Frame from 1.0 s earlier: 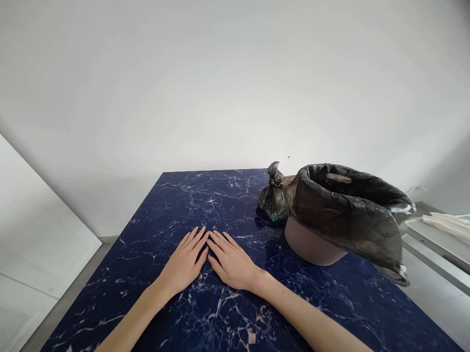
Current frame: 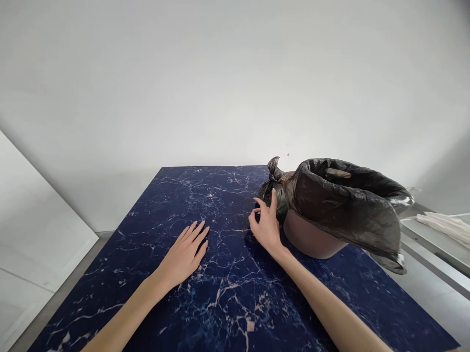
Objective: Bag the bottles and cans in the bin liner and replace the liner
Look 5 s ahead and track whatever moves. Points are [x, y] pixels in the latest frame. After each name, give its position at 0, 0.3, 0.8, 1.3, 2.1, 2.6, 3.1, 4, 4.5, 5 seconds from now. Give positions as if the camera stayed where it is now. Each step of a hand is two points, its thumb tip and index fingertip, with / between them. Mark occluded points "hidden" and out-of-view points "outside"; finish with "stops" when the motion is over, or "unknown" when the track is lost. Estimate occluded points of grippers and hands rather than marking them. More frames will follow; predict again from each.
loose black plastic bag: [273, 191] [272, 194] [270, 196] [269, 196] [270, 201] [235, 210] [222, 213] [215, 223] [212, 226] [212, 229]
right hand: [253, 212]/[253, 200] [262, 212]/[266, 198] [257, 216]/[257, 204] [259, 214]/[260, 205] [250, 220]/[248, 206] [228, 249]/[213, 244] [229, 233]/[228, 212] [227, 235]/[223, 228] [235, 228]/[228, 217] [257, 214]/[250, 214]

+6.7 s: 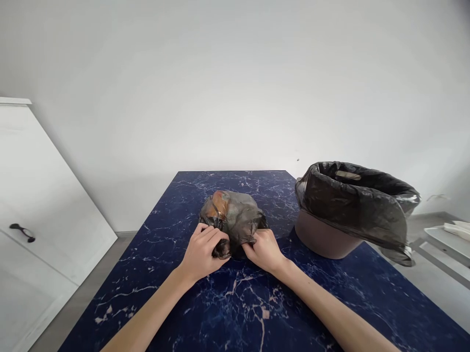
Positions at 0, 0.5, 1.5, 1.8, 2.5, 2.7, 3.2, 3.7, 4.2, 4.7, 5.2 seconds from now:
loose black plastic bag: [233, 221] [232, 222] [232, 216] [231, 217] [225, 217] [223, 218] [222, 219] [223, 219] [227, 223] [222, 223] [221, 223]
orange soda can: hidden hidden hidden [216, 217] [214, 209] [211, 209] [207, 212] [204, 211] [210, 220] [148, 216] [149, 215]
clear plastic bottle with teal cap: hidden hidden hidden [231, 219] [230, 224] [230, 226] stops
left hand: [226, 244]/[228, 244] [219, 237]/[217, 243] [228, 247]/[243, 244] [216, 229]/[221, 215] [217, 227]/[213, 211] [211, 224]/[205, 209] [213, 223]/[209, 203] [210, 221]/[201, 208] [204, 219]/[200, 212] [125, 202]/[153, 201] [160, 203]/[142, 207]
right hand: [244, 238]/[246, 243] [255, 222]/[252, 219] [246, 233]/[236, 222] [253, 228]/[244, 204] [235, 240]/[227, 229] [228, 250]/[219, 238] [218, 267]/[207, 256] [227, 247]/[222, 229] [243, 228]/[242, 210] [243, 227]/[244, 213] [241, 230]/[238, 216]

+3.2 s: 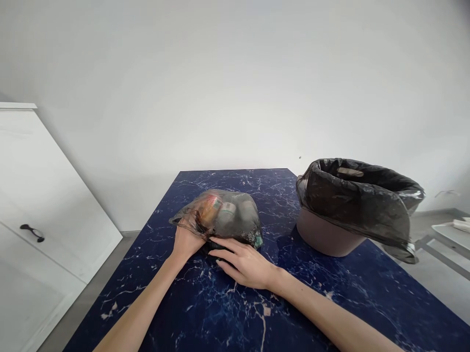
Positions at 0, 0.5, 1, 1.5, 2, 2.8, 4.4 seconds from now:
orange soda can: [208, 210] [205, 210] [210, 218] [150, 215] [151, 214] stops
left hand: [214, 222]/[210, 202] [211, 219]/[203, 206] [205, 217]/[201, 211] [128, 201]/[155, 201] [162, 203]/[145, 206] [166, 205]/[137, 204] [207, 221]/[208, 208]
right hand: [220, 264]/[209, 253] [229, 245]/[223, 227] [243, 226]/[243, 208] [244, 225]/[245, 211] [242, 228]/[239, 214] [241, 230]/[236, 219] [232, 239]/[228, 227]

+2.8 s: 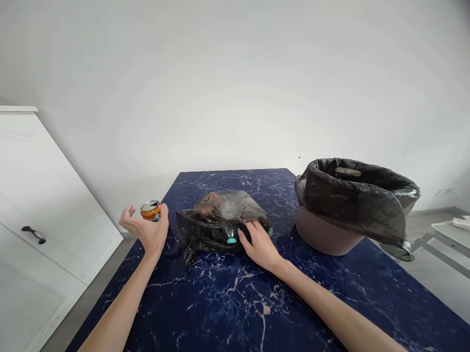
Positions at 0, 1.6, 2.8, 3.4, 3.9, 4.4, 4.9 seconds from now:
loose black plastic bag: [222, 221] [220, 220] [218, 222] [221, 221] [225, 220] [231, 229] [222, 240]
orange soda can: [209, 204] [209, 204] [204, 212] [204, 208] [214, 229] [174, 267] [155, 229]
left hand: [166, 206]/[137, 206] [207, 222]/[208, 209] [205, 218]/[204, 210] [204, 213]/[199, 200] [193, 211]/[204, 207] [174, 219]/[197, 241] [138, 208]/[147, 208]
right hand: [240, 231]/[235, 219] [232, 240]/[227, 228] [225, 245]/[218, 229] [232, 237]/[228, 220] [243, 226]/[243, 206] [254, 219]/[257, 204] [252, 222]/[255, 205]

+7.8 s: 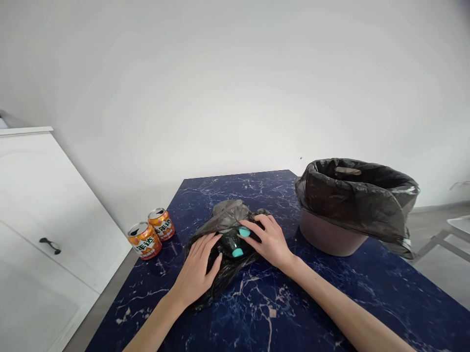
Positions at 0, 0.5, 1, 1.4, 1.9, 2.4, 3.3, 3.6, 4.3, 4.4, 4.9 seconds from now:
loose black plastic bag: [227, 244] [216, 243] [216, 245] [219, 258] [247, 269] [253, 275] [240, 256] [240, 257] [239, 265] stops
clear plastic bottle with teal cap: [234, 219] [216, 239] [213, 241] [218, 241] [226, 259] [217, 261] [135, 268] [129, 262] [138, 257] stops
clear plastic bottle with teal cap: [231, 242] [231, 242] [231, 242] [231, 242] [231, 242] [231, 242] [231, 242] [231, 242] [231, 242] [231, 242] [236, 261]
left hand: [219, 256]/[222, 236] [219, 258]/[219, 246] [217, 255]/[218, 235] [203, 241]/[208, 229] [199, 238]/[212, 233] [185, 232]/[198, 229] [126, 239]/[119, 231] [122, 234]/[103, 227] [191, 268]/[195, 258] [215, 266]/[221, 251] [237, 253]/[233, 237]
right hand: [245, 232]/[240, 222] [225, 262]/[222, 250] [236, 244]/[228, 231] [249, 227]/[244, 214] [252, 223]/[247, 217] [256, 221]/[253, 230] [269, 211]/[263, 218] stops

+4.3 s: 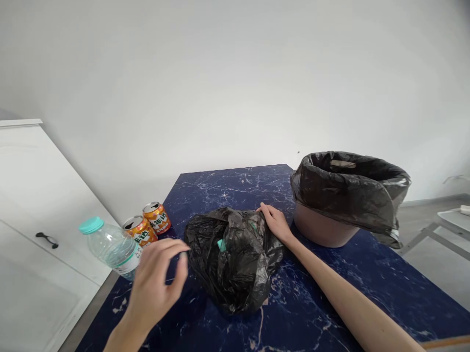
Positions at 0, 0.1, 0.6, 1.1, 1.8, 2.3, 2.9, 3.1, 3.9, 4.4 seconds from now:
loose black plastic bag: [233, 257] [234, 257] [235, 259] [236, 256] [219, 247] [230, 237] [231, 239] [233, 239] [247, 260] [256, 283]
clear plastic bottle with teal cap: [231, 258] [231, 258] [230, 254] [220, 247] [164, 227] [160, 225] [164, 226] [167, 223] stops
left hand: [184, 261]/[187, 251] [208, 258]/[214, 244] [229, 246]/[227, 230] [214, 236]/[208, 227] [157, 213]/[146, 210] [160, 208]/[146, 209] [157, 205]/[149, 198] [157, 207]/[145, 196] [224, 285]/[226, 289] [245, 308]/[244, 277]
right hand: [261, 204]/[256, 214] [263, 203]/[257, 213] [260, 203]/[254, 213] [269, 200]/[263, 206] [254, 214]/[254, 213] [266, 210]/[265, 210] [265, 209]/[263, 209] [265, 209]/[263, 205] [289, 303]/[273, 276] [311, 307]/[301, 270]

